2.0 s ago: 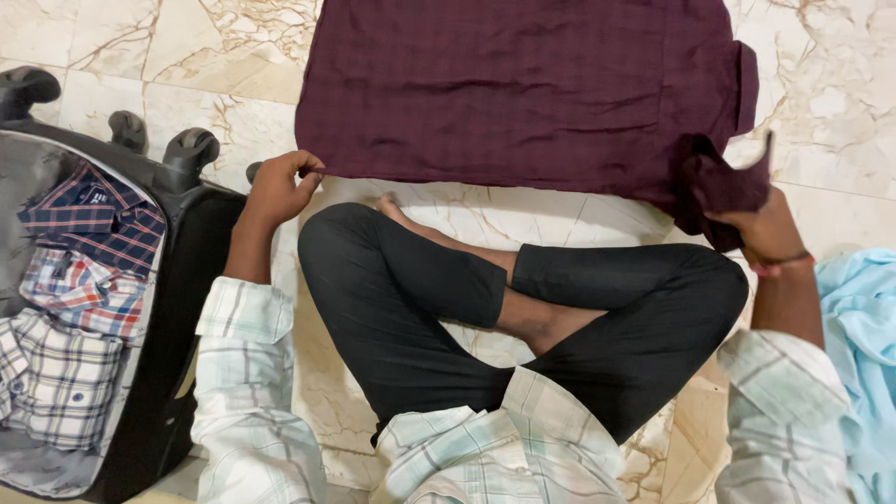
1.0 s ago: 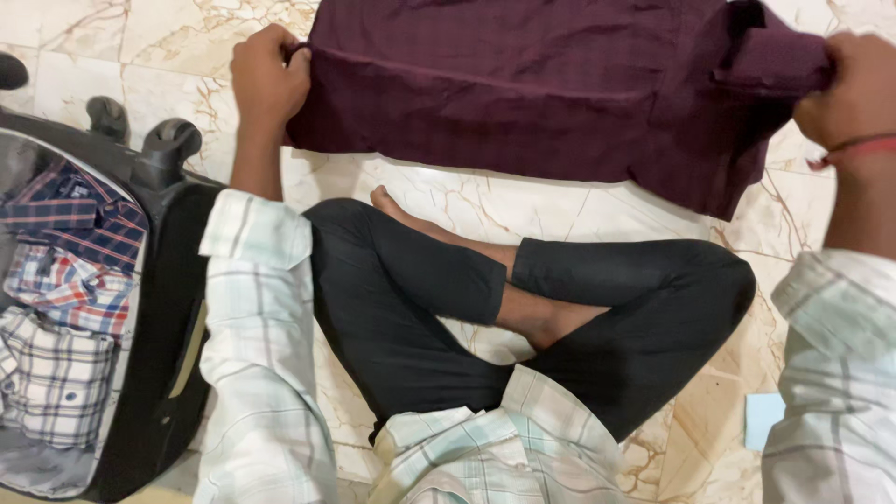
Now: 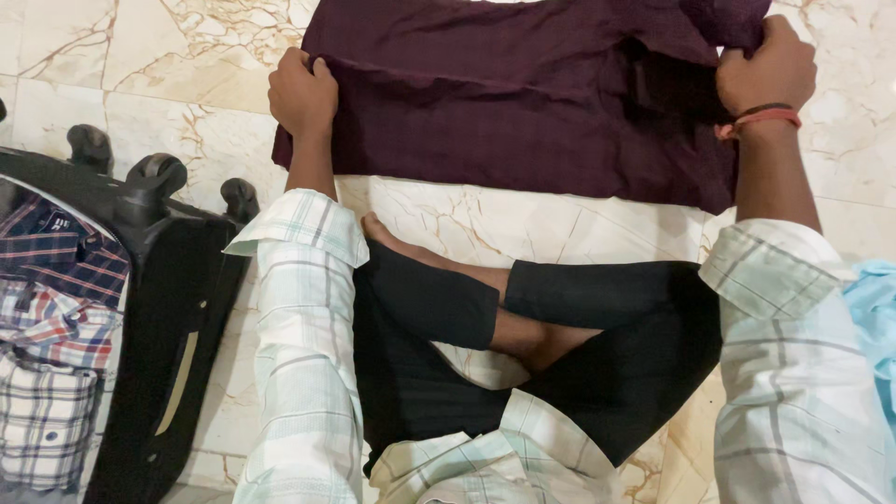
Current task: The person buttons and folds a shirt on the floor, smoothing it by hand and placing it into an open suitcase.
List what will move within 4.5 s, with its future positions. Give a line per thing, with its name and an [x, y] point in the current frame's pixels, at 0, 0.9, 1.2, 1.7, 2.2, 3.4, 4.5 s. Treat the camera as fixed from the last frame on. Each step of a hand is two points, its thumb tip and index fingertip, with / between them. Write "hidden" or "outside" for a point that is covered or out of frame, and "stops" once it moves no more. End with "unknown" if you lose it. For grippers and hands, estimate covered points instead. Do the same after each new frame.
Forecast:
left hand: [319, 63]/[308, 66] [314, 82]/[308, 77] [314, 93]/[297, 73] [315, 135]/[291, 129] [294, 158]/[280, 152] [299, 180]/[279, 167] [268, 155]/[255, 147]
right hand: [747, 61]/[759, 37] [783, 40]/[858, 8] [662, 139]/[707, 115] [675, 142]/[723, 126] [718, 176]/[733, 149] [679, 148]/[698, 130] [661, 155]/[683, 140]

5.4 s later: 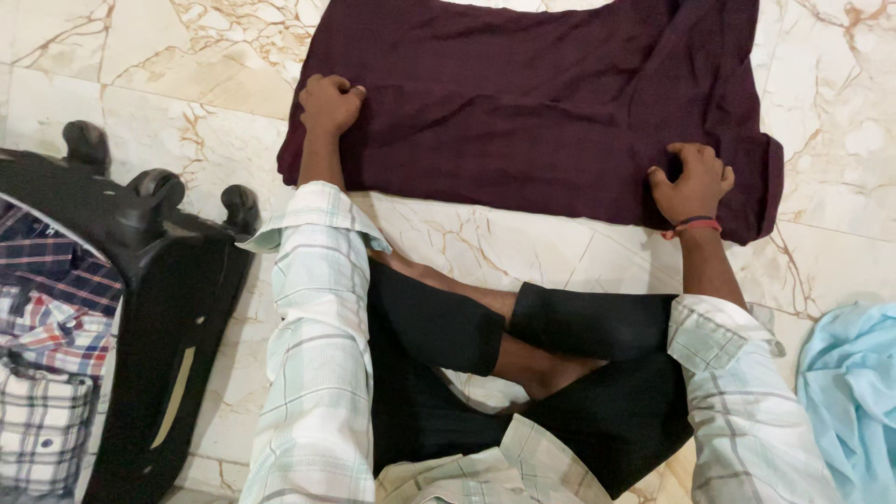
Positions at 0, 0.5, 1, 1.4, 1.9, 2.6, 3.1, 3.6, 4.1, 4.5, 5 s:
maroon long-sleeved shirt: [543, 112] [541, 112] [544, 112] [555, 109] [550, 98] [562, 105] stops
left hand: [366, 94]/[349, 88] [367, 84]/[330, 63] [369, 100]/[330, 46] [518, 185]/[525, 133] [473, 138]/[448, 89] [514, 167]/[508, 121] [445, 125]/[413, 87] [394, 107]/[350, 86] stops
right hand: [652, 174]/[669, 151] [642, 179]/[660, 155] [635, 184]/[657, 151] [541, 174]/[579, 138] [580, 166]/[619, 125] [526, 162]/[551, 122] [562, 143]/[591, 109] [646, 141]/[689, 126] [717, 116]/[727, 111] [746, 97]/[767, 78] [658, 113]/[696, 80]

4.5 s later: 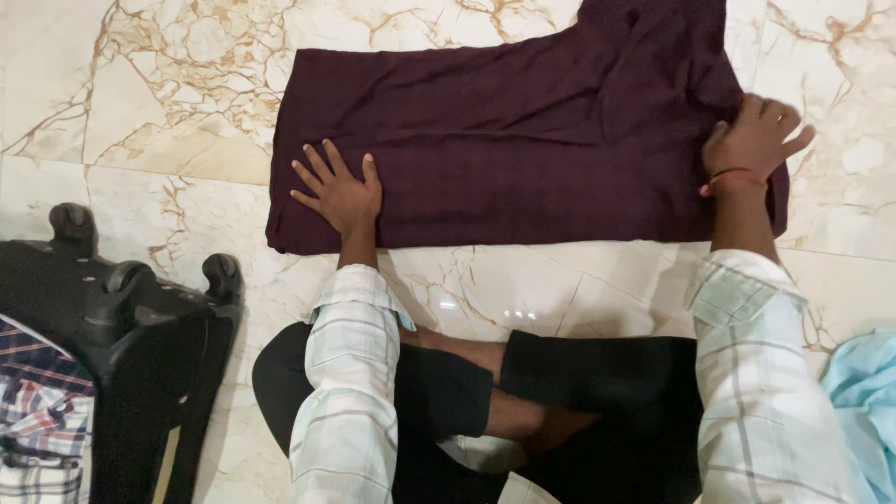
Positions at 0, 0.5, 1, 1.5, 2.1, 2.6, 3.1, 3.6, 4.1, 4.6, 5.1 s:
maroon long-sleeved shirt: [532, 140] [534, 140] [530, 140] [531, 140] [533, 138] [530, 142] [524, 144] [537, 182] [549, 245] [556, 227] [553, 241]
left hand: [369, 157]/[324, 142] [366, 157]/[323, 141] [363, 153]/[320, 137] [360, 152]/[318, 137] [365, 156]/[323, 140] [363, 157]/[319, 140] [372, 159]/[331, 138] [540, 330]/[524, 306] [557, 422]/[538, 328] [529, 404]/[530, 353] [501, 359]/[524, 329]
right hand: [726, 125]/[746, 105] [636, 147]/[672, 111] [718, 67]/[725, 49] outside [658, 145]/[658, 114] [659, 74]/[656, 63] [778, 91]/[806, 61] [636, 374]/[617, 347] [549, 416]/[536, 343] [526, 377]/[530, 321] [577, 323]/[598, 288]

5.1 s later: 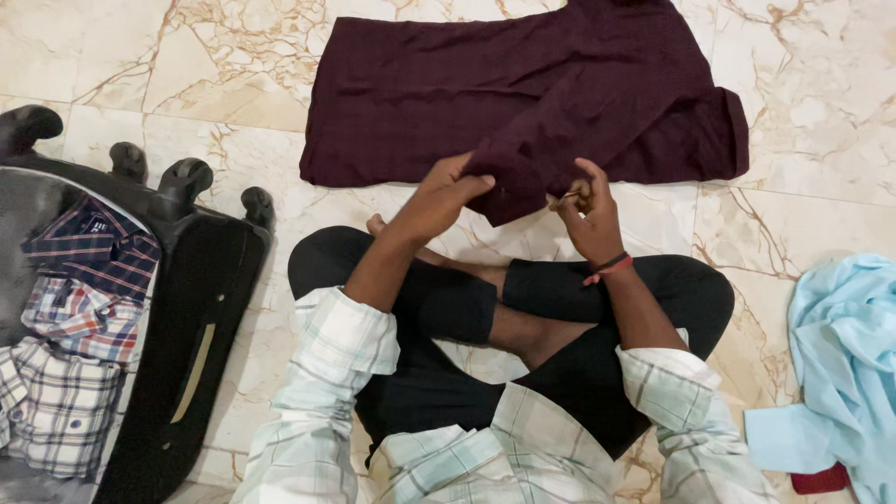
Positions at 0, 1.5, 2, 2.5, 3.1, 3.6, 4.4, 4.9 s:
maroon long-sleeved shirt: [532, 98] [515, 88] [519, 87] [516, 89] [511, 87] [513, 88] stops
left hand: [490, 181]/[509, 162] [339, 102]/[346, 97] [333, 102]/[338, 97] [316, 102]/[319, 101] [316, 94]/[309, 93] [317, 122]/[280, 109] [457, 152]/[436, 119] [441, 147]/[408, 108]
right hand: [560, 201]/[577, 166] [638, 134]/[672, 111] [671, 126]/[665, 115] [649, 143]/[642, 140] [628, 154]/[625, 160] [621, 156]/[625, 160] [551, 166]/[549, 149] [605, 139]/[625, 121]

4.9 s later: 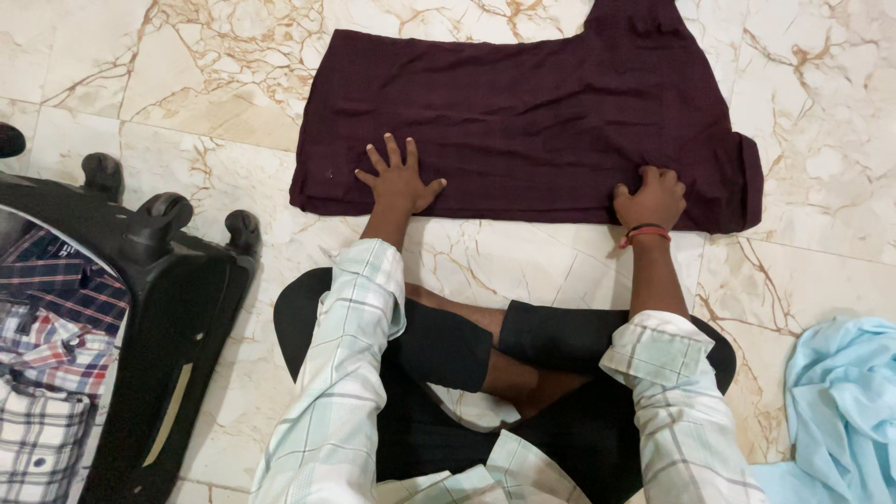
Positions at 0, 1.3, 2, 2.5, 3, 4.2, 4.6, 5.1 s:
maroon long-sleeved shirt: [532, 129] [533, 132] [535, 138] [525, 129] [516, 109] [537, 119] [531, 141] [546, 178]
left hand: [444, 185]/[410, 139] [486, 213]/[471, 152] [449, 208]/[399, 139] [395, 113]/[369, 81] [390, 51]/[378, 11] [380, 54]/[365, 44] [373, 85]/[362, 75] [366, 159]/[359, 154]
right hand: [620, 187]/[642, 170] [470, 196]/[487, 156] [590, 172]/[631, 145] [634, 95]/[666, 73] outside [733, 10]/outside [743, 75]/[755, 55] [734, 184]/[748, 163]

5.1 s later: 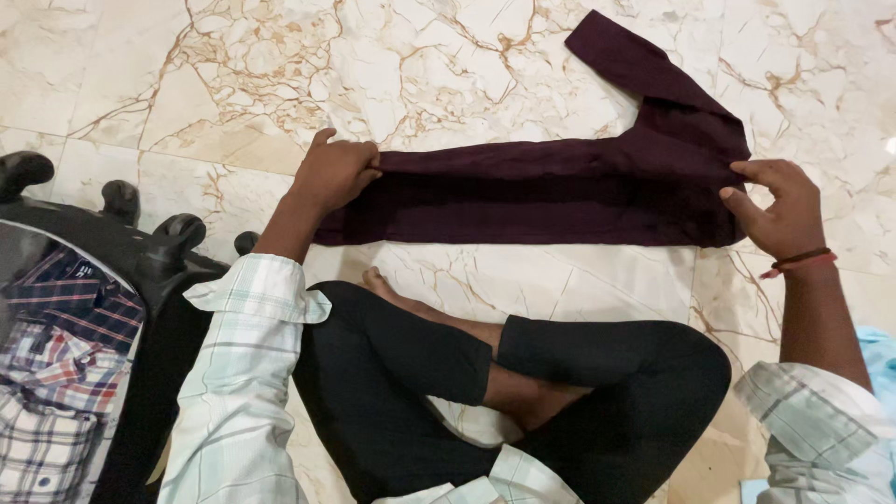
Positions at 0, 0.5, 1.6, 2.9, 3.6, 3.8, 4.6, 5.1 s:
maroon long-sleeved shirt: [546, 189] [551, 202] [548, 202] [557, 212] [558, 208] [554, 210] [548, 209] [543, 199]
left hand: [376, 174]/[370, 169] [376, 230]/[380, 224] [374, 247]/[372, 232] [377, 243]/[374, 222] [372, 248]/[370, 217] [373, 251]/[370, 218] [339, 177]/[312, 161] [331, 159]/[316, 165]
right hand: [727, 191]/[739, 172] [707, 275]/[714, 253] [688, 206]/[701, 199] [644, 307]/[669, 293] [606, 306]/[597, 271] [621, 337]/[588, 303] [633, 201]/[650, 176] [679, 160]/[734, 156]

